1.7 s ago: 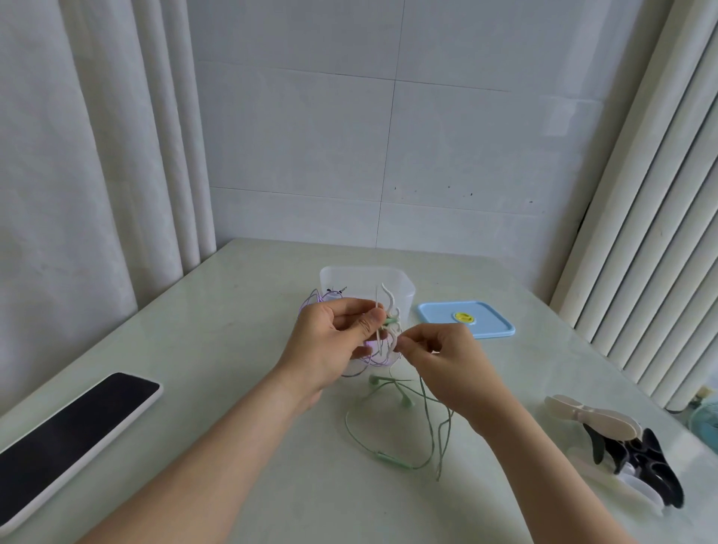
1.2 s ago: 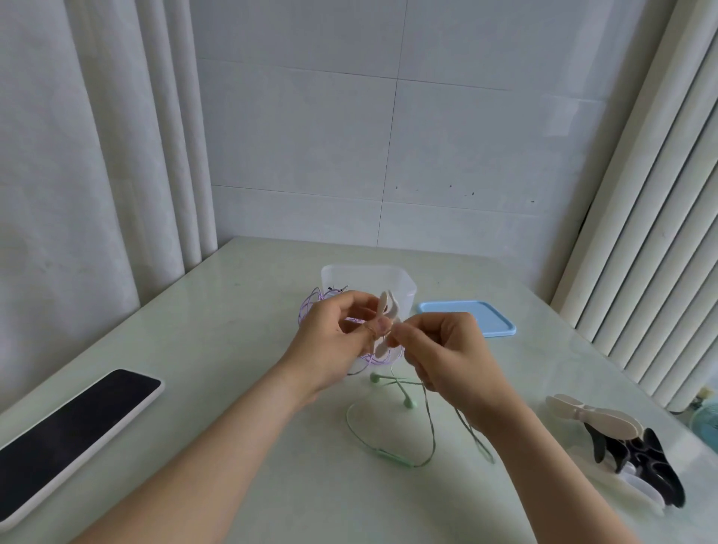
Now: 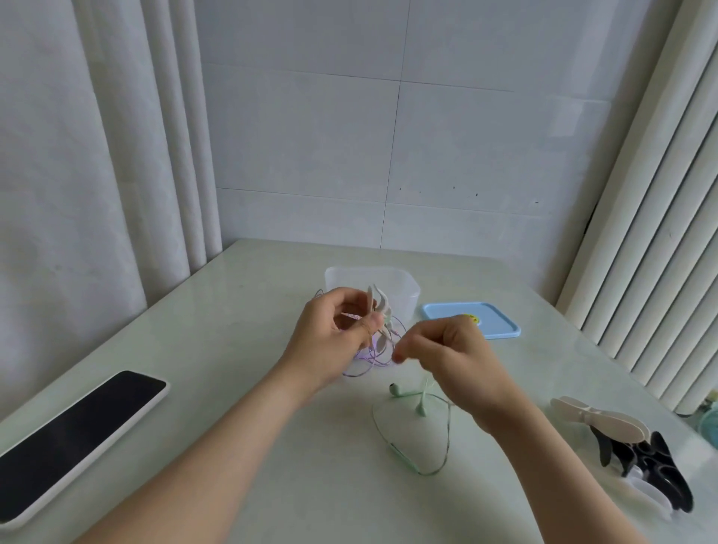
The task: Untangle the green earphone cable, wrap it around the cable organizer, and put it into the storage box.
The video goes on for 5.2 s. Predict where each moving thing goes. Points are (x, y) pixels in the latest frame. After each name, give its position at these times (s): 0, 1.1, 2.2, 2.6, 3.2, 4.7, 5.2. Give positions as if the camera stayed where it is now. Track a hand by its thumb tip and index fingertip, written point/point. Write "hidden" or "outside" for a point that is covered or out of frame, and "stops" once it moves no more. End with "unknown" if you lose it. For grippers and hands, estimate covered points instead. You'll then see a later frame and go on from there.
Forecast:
green earphone cable: (415, 398) (415, 399) (402, 408) (388, 406) (395, 410) (446, 405) (433, 404)
white clip-style cable organizer: (380, 317) (381, 306) (402, 343) (383, 306) (396, 340) (392, 315) (377, 323)
left hand: (377, 315)/(376, 307) (370, 302)/(376, 297) (391, 340)/(406, 329) (372, 302)/(377, 295) (402, 328)/(401, 330) (382, 313)/(391, 304) (373, 317)/(375, 312)
right hand: (400, 345)/(395, 362) (393, 353)/(387, 371) (450, 305)/(445, 332) (401, 340)/(397, 371) (427, 318)/(417, 341) (415, 340)/(426, 368) (399, 348)/(399, 372)

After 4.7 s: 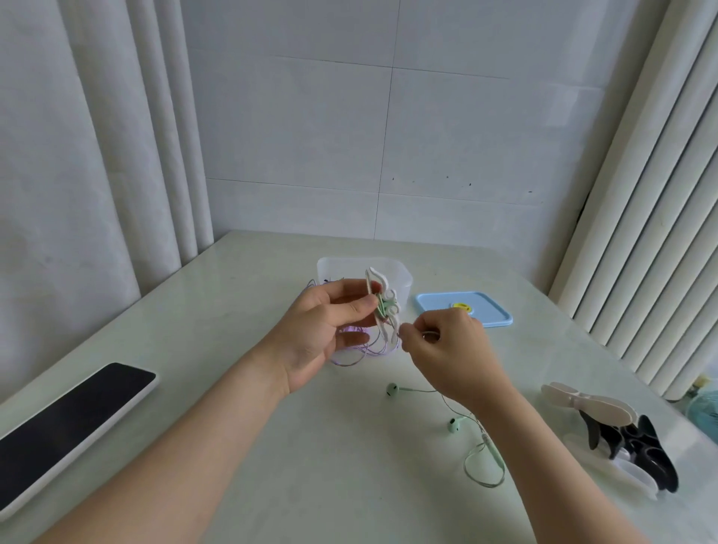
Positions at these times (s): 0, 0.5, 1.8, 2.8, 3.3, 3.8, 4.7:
green earphone cable: (438, 393) (425, 392) (384, 329) (388, 311) (383, 312) (372, 302) (381, 308)
white clip-style cable organizer: (384, 304) (369, 312) (376, 321) (355, 288) (338, 294) (320, 294) (329, 297)
left hand: (373, 301)/(383, 293) (365, 306)/(367, 301) (370, 325)/(379, 309) (348, 282)/(366, 275) (369, 313)/(353, 296) (357, 300)/(335, 294) (368, 309)/(343, 291)
right hand: (407, 328)/(418, 356) (390, 336)/(391, 360) (405, 334)/(402, 353) (407, 322)/(400, 312) (406, 327)/(402, 293) (411, 311)/(409, 294) (418, 312)/(405, 298)

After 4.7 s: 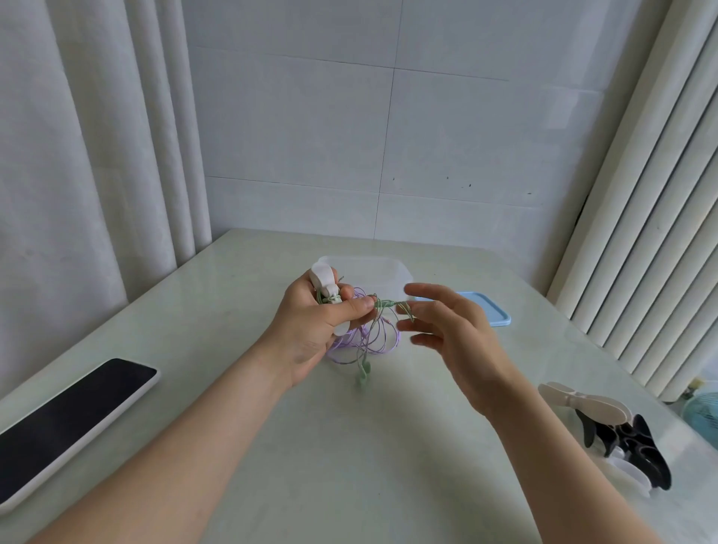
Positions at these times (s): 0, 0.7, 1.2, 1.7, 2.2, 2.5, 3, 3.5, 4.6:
green earphone cable: (381, 306) (386, 342) (395, 334) (388, 328) (377, 290) (389, 318) (376, 307) (373, 311) (365, 304)
white clip-style cable organizer: (330, 295) (349, 306) (345, 299) (337, 296) (300, 284) (321, 288) (306, 281) (338, 294) (350, 300)
left hand: (368, 307)/(343, 289) (378, 335)/(353, 308) (383, 330)/(347, 307) (370, 315)/(335, 299) (343, 286)/(311, 272) (361, 300)/(331, 292) (345, 286)/(317, 278) (374, 281)/(358, 292) (332, 272)/(350, 284)
right hand: (418, 311)/(404, 296) (410, 311)/(403, 305) (417, 302)/(411, 305) (406, 312)/(405, 296) (471, 336)/(459, 324) (464, 339)/(443, 313) (393, 314)/(396, 338) (391, 315)/(389, 324) (397, 317)/(397, 341)

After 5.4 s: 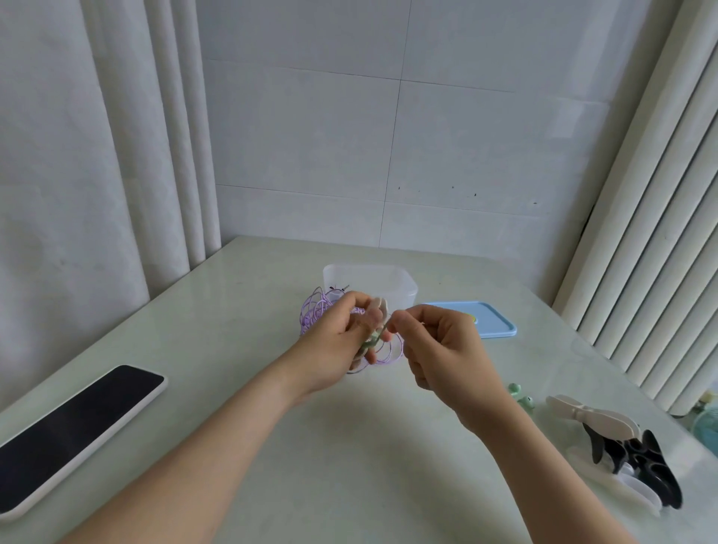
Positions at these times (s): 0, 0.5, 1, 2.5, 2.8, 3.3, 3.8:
green earphone cable: (371, 340) (389, 353) (386, 336) (391, 338) (370, 318) (378, 351) (399, 360)
white clip-style cable organizer: (374, 331) (393, 348) (396, 336) (394, 336) (370, 315) (377, 339) (407, 352)
left hand: (381, 306)/(382, 316) (391, 326)/(408, 331) (383, 313)/(398, 323) (384, 308)/(396, 324) (351, 289)/(365, 307) (376, 325)/(375, 331) (398, 330)/(415, 345)
right hand: (400, 315)/(394, 341) (426, 304)/(423, 318) (410, 325)/(408, 347) (416, 329)/(414, 349) (379, 363)/(367, 382) (399, 320)/(401, 348) (424, 306)/(432, 342)

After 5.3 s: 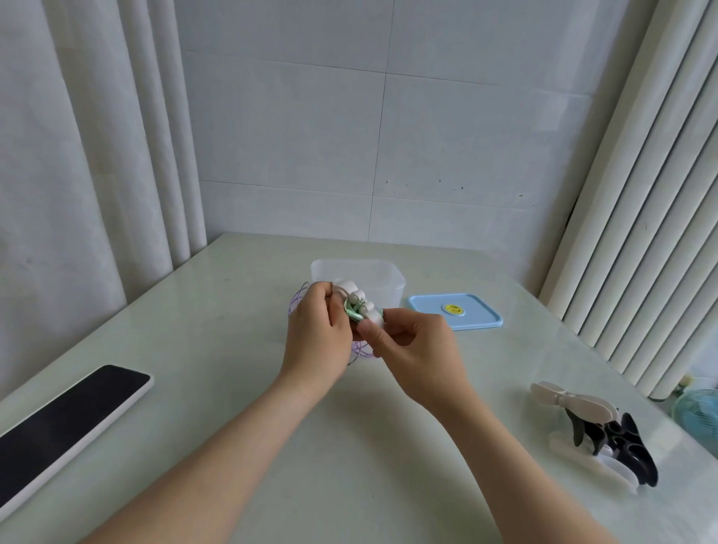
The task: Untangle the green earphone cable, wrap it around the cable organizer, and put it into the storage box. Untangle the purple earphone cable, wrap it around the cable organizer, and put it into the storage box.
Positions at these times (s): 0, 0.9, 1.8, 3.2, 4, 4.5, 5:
green earphone cable: (355, 308) (372, 267) hidden (330, 284) stops
white clip-style cable organizer: (360, 304) (372, 261) hidden (325, 287) stops
purple earphone cable: (353, 342) (353, 342) (353, 342) (357, 324) (352, 360) (353, 350) (348, 356)
clear plastic storage box: (358, 283) hidden (329, 264) (344, 276) stops
left hand: (332, 293)/(345, 300) (319, 250)/(335, 263) (314, 295)/(320, 281) (315, 279)/(316, 308) (329, 316)/(343, 332) (348, 330)/(337, 318) (325, 316)/(339, 303)
right hand: (365, 322)/(369, 343) (369, 284)/(375, 304) (334, 277)/(352, 283) (417, 284)/(404, 283) (401, 322)/(399, 324) (418, 290)/(414, 295) (380, 302)/(399, 331)

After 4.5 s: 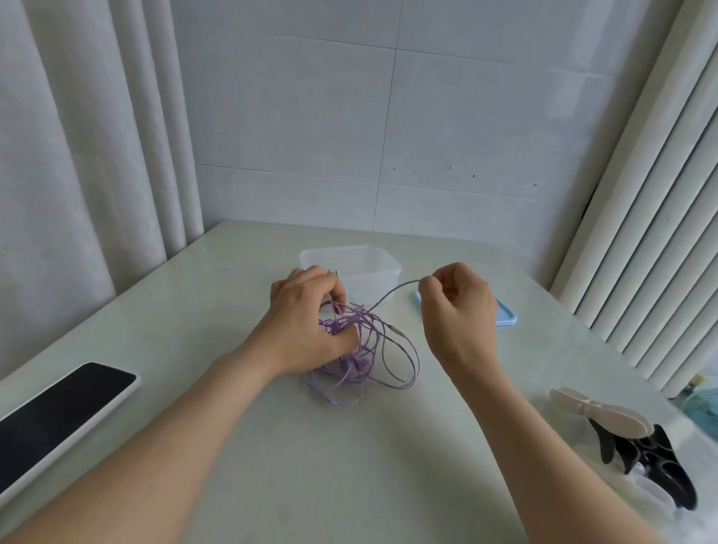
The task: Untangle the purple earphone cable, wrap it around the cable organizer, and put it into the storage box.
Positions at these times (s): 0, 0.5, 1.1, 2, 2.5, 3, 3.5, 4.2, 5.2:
purple earphone cable: (357, 348) (352, 354) (352, 355) (348, 329) (348, 332) (356, 332) (361, 336) (368, 341) (367, 343)
left hand: (353, 328)/(340, 315) (327, 312)/(343, 298) (344, 314)/(317, 334) (330, 279)/(332, 276) (346, 291)/(350, 293) (342, 272)/(350, 287) (347, 273)/(351, 272) (356, 302)/(357, 305) (351, 312)/(360, 314)
right hand: (430, 286)/(426, 292) (388, 298)/(408, 330) (394, 329)/(375, 335) (385, 307)/(369, 295) (383, 296)/(376, 294) (394, 288)/(387, 295) (401, 289)/(392, 300) (395, 289)/(386, 296) (394, 286)/(387, 294)

